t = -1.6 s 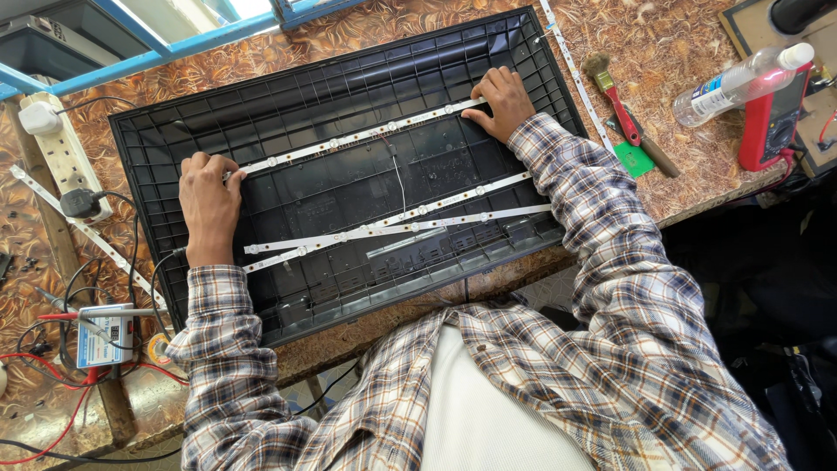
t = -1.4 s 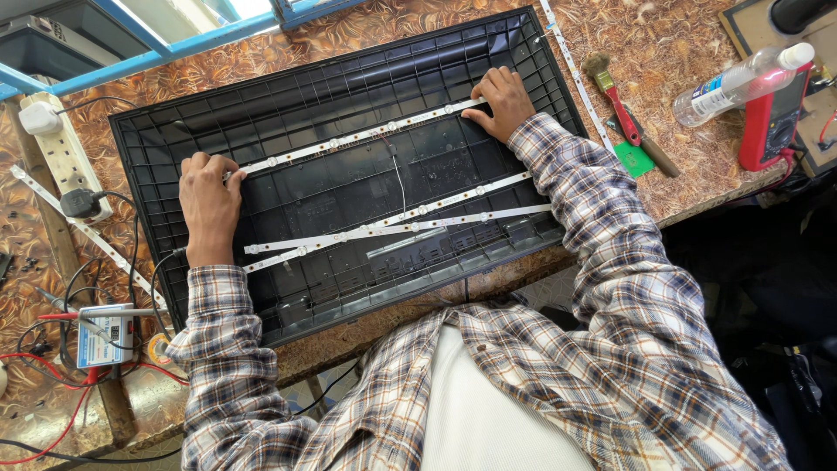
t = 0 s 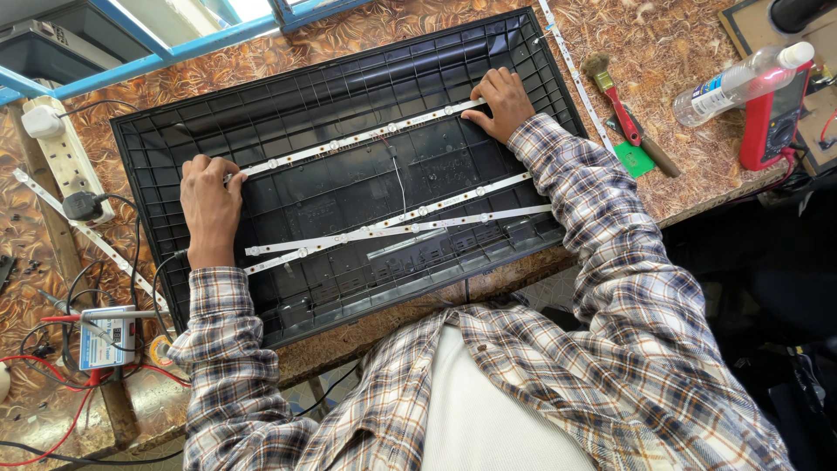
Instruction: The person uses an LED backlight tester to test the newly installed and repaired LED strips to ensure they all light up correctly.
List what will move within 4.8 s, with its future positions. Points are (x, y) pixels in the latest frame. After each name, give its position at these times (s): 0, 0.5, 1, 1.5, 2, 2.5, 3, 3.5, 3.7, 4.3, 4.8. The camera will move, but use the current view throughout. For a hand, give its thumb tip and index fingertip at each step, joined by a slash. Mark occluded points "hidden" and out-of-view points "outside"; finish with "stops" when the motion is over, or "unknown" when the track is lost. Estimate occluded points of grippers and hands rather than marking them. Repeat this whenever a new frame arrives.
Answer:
left hand: (243, 175)/(235, 173) (243, 176)/(236, 173) (243, 175)/(236, 173) (244, 175)/(236, 174) (243, 176)/(235, 174) (242, 177)/(234, 175) (242, 178)/(235, 177) (222, 199)/(235, 191) (200, 204)/(215, 196) (217, 201)/(210, 201) (225, 205)/(217, 201)
right hand: (459, 114)/(477, 99) (459, 114)/(476, 99) (459, 114)/(476, 99) (458, 114)/(477, 100) (458, 114)/(476, 100) (457, 114)/(475, 99) (458, 113)/(475, 98) (449, 113)/(461, 98) (447, 112)/(458, 96) (450, 102)/(467, 86) (449, 108)/(466, 92)

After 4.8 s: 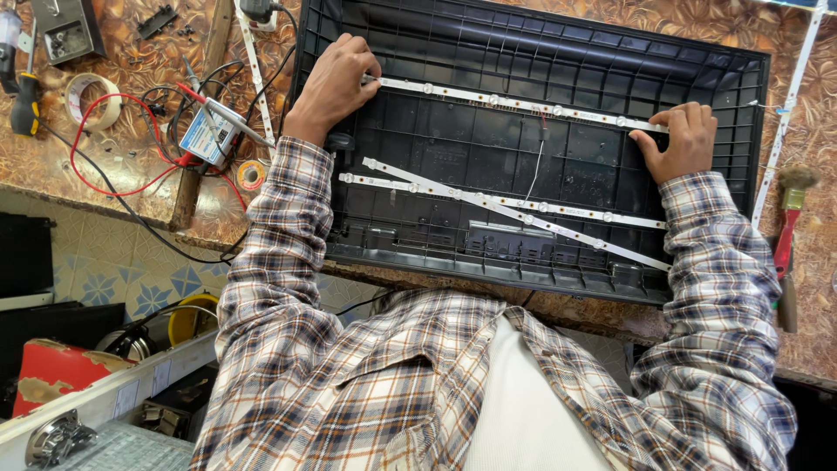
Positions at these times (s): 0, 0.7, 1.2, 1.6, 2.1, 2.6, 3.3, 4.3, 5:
left hand: (379, 83)/(375, 75) (392, 88)/(385, 75) (423, 92)/(419, 76) (435, 95)/(440, 82) (435, 93)/(437, 81) (440, 92)/(441, 80) (437, 93)/(443, 82) (435, 90)/(436, 85) (436, 91)/(435, 84)

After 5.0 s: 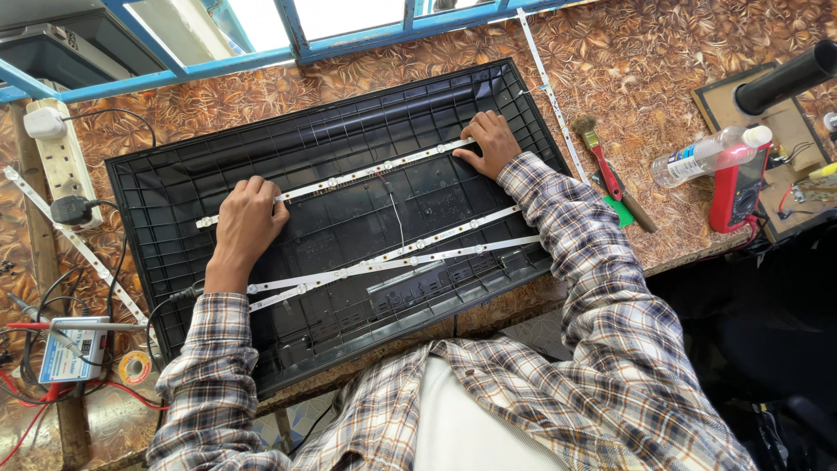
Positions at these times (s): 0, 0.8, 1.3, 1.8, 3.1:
left hand: (277, 203)/(273, 197) (277, 205)/(273, 198) (276, 204)/(272, 198) (277, 203)/(273, 199) (189, 213)/(198, 205)
right hand: (453, 152)/(465, 137) (453, 152)/(465, 137) (453, 151)/(465, 137) (453, 151)/(464, 137) (338, 190)/(342, 173)

